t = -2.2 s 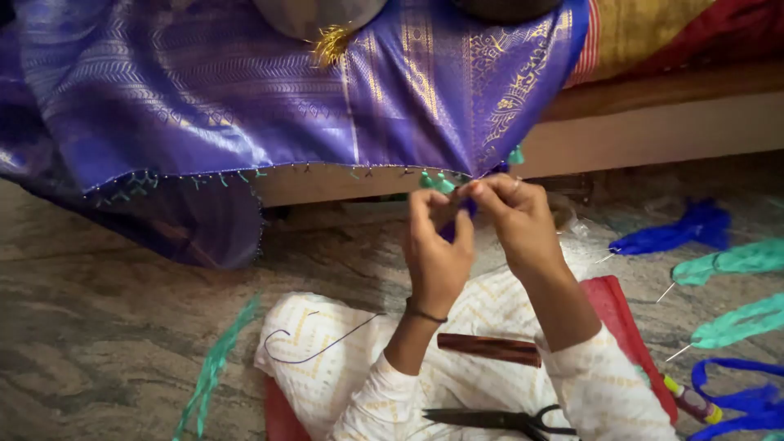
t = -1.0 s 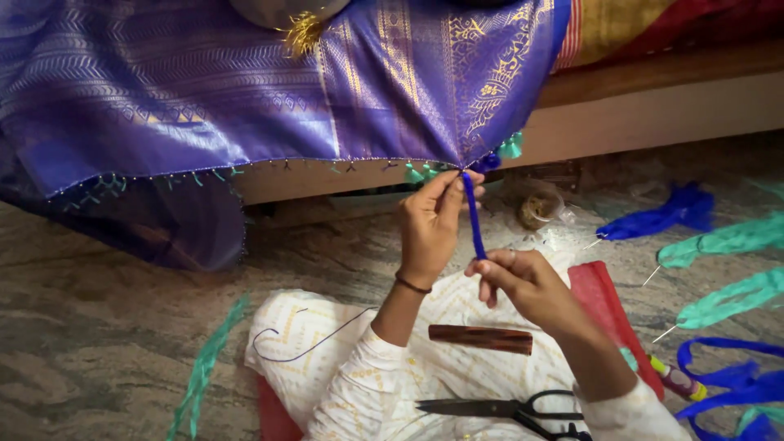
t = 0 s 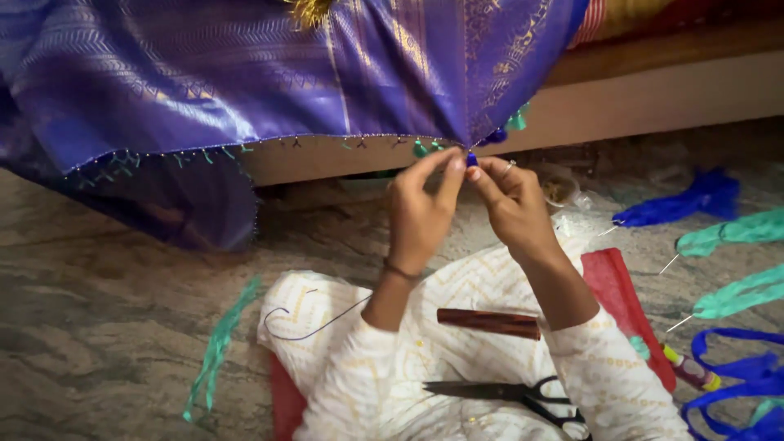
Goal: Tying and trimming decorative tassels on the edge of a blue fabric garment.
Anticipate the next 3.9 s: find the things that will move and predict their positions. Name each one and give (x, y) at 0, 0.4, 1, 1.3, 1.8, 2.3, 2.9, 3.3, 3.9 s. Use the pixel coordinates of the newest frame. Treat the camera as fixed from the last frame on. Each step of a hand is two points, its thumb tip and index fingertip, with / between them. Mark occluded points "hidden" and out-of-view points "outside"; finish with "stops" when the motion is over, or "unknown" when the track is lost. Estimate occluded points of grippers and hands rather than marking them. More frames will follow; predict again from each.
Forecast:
blue silk thread bundle: (472, 162) (473, 187) (469, 188) (469, 169) (468, 175) (469, 186) (465, 200) (474, 157) (461, 170)
brown comb: (489, 323) (489, 323) (509, 273) (519, 246) (538, 199) (510, 270) (486, 331) stops
left hand: (458, 160)/(454, 150) (469, 150)/(482, 150) (470, 141)/(485, 149) (469, 141)/(484, 148) (470, 145)/(485, 151) (470, 146)/(484, 148) (469, 175)/(474, 169) (450, 179)/(435, 166) (472, 164)/(476, 160)
right hand: (471, 171)/(459, 168) (480, 196)/(483, 169) (552, 197)/(540, 179) (561, 199)/(541, 173) (545, 222)/(538, 214) (543, 200)/(510, 185) (489, 174)/(479, 165) (472, 166)/(459, 170) (482, 188)/(479, 171)

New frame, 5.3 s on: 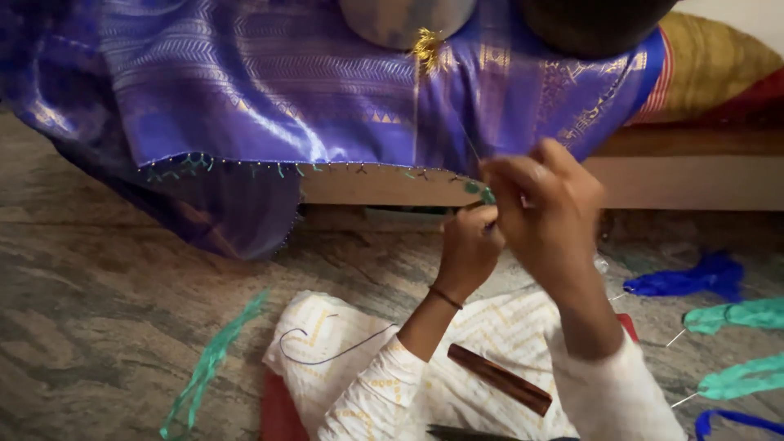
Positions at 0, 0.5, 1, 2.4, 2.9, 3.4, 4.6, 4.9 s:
blue silk thread bundle: (489, 227) (515, 218) (505, 236) (499, 243) (497, 228) (484, 219) (475, 238) (484, 243)
thin gold thread: (470, 146) hidden hidden (516, 222) hidden hidden hidden hidden
left hand: (507, 214)/(500, 225) (517, 211)/(519, 208) (513, 211)/(514, 210) (508, 214)/(520, 215) (511, 219)/(514, 220) (499, 216)/(500, 213) (499, 217)/(503, 219) (501, 218)/(498, 211)

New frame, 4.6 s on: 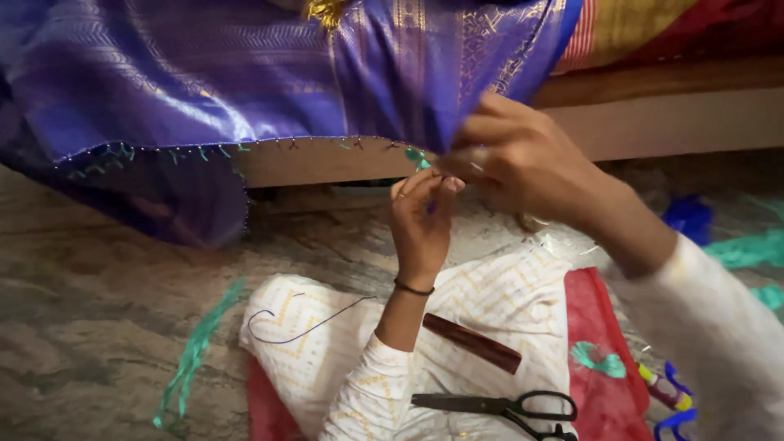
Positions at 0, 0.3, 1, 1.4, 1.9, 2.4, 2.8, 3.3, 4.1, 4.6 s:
blue silk thread bundle: (432, 206) (439, 209) (455, 179) (462, 194) (477, 190) (462, 202) (457, 193) (477, 193) (469, 186) (465, 187)
thin gold thread: hidden hidden (485, 182) hidden hidden hidden (478, 166) (451, 180) (463, 207) (462, 210)
left hand: (454, 182)/(459, 184) (455, 182)/(452, 176) (460, 181)/(468, 182) (469, 183)/(460, 176) (469, 178)/(478, 181) (458, 178)/(472, 185) (466, 174)/(465, 168) (468, 172)/(467, 175) (455, 164)/(465, 168) (453, 164)/(464, 162)
right hand: (471, 183)/(443, 163) (447, 170)/(436, 151) (503, 195)/(502, 181) (454, 166)/(456, 148) (480, 183)/(477, 169) (474, 180)/(473, 164) (486, 176)/(484, 169) (493, 179)/(490, 170) (467, 216)/(465, 217) (473, 227)/(474, 222)

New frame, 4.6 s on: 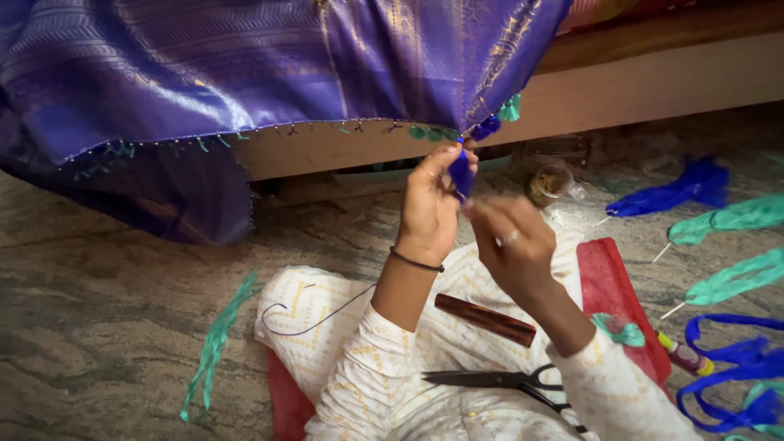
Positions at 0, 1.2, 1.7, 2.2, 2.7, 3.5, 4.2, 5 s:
thin gold thread: (461, 196) (440, 174) (454, 165) (471, 154) (470, 157) (482, 148) (467, 149) (488, 131)
left hand: (449, 150)/(460, 147) (463, 163)/(462, 162) (456, 168)/(463, 143) (464, 157)/(465, 154) (464, 149)/(460, 152) (475, 152)/(472, 144) (461, 145)/(460, 144) (482, 133)/(485, 146)
right hand: (473, 212)/(473, 207) (480, 153)/(473, 147) (479, 145)/(473, 147) (482, 158)/(485, 155) (476, 161)/(484, 146) (496, 139)/(491, 132) (479, 151)/(478, 143) (502, 127)/(501, 128)

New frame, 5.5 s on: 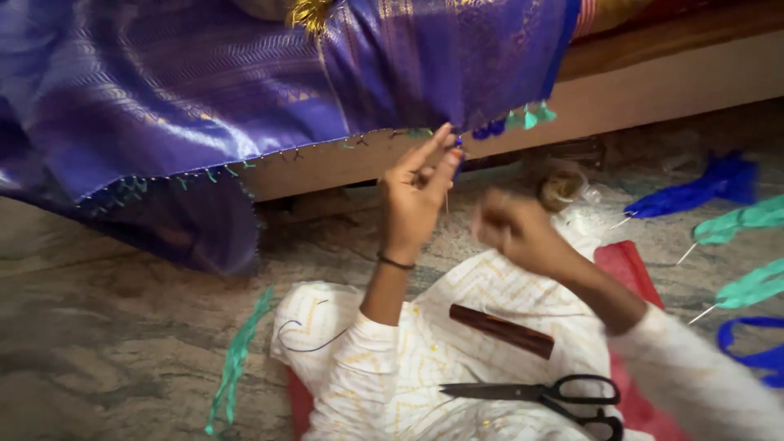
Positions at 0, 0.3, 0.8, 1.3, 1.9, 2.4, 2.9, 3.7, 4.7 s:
blue silk thread bundle: (454, 153) (454, 153) (454, 153) (454, 153) (454, 153) (472, 168) (462, 201) (465, 206) (440, 213)
black scissors: (535, 392) (536, 393) (587, 325) (544, 247) (547, 240) (569, 220) (602, 208) (574, 180) (517, 385)
left hand: (448, 150)/(448, 132) (469, 155)/(444, 162) (427, 147)/(434, 148) (438, 154)/(445, 157) (445, 140)/(443, 129) (458, 136)/(467, 134) (455, 172)/(470, 174) (455, 172)/(471, 178) (431, 187)/(448, 190)
right hand: (481, 240)/(488, 236) (578, 411)/(571, 404) (584, 351)/(592, 349) (591, 290)/(584, 305) (582, 282)/(586, 300) (593, 275)/(612, 284) (618, 265)/(647, 241) (615, 236)/(621, 188) (491, 292)/(485, 248)

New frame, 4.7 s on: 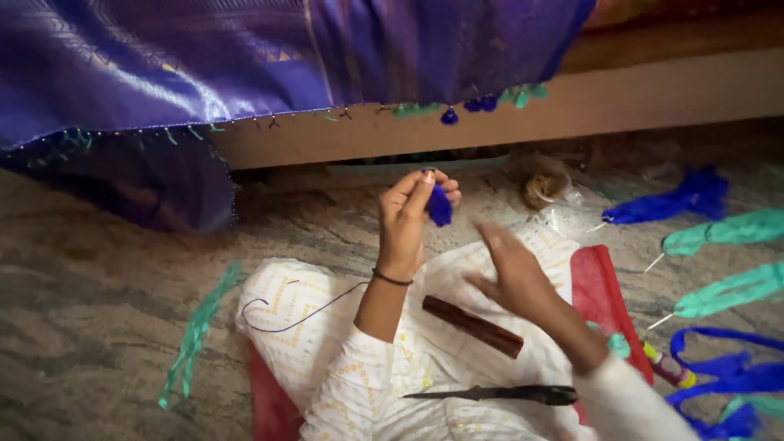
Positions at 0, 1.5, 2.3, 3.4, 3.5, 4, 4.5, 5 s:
blue silk thread bundle: (437, 203) hidden (390, 164) (379, 196) (372, 196) (377, 168) (374, 162) (375, 100)
left hand: (427, 175)/(443, 179) (389, 134)/(390, 130) (386, 147)/(386, 146) (388, 142)/(397, 123) (392, 132)/(404, 122) (392, 134)/(415, 110) (388, 133)/(410, 130) (393, 133)/(413, 135)
right hand: (474, 288)/(473, 244) (428, 160)/(419, 147) (407, 137)/(403, 133) (393, 118)/(391, 112) (390, 114)/(385, 108) (399, 94)/(400, 92) (405, 83)/(398, 85) outside

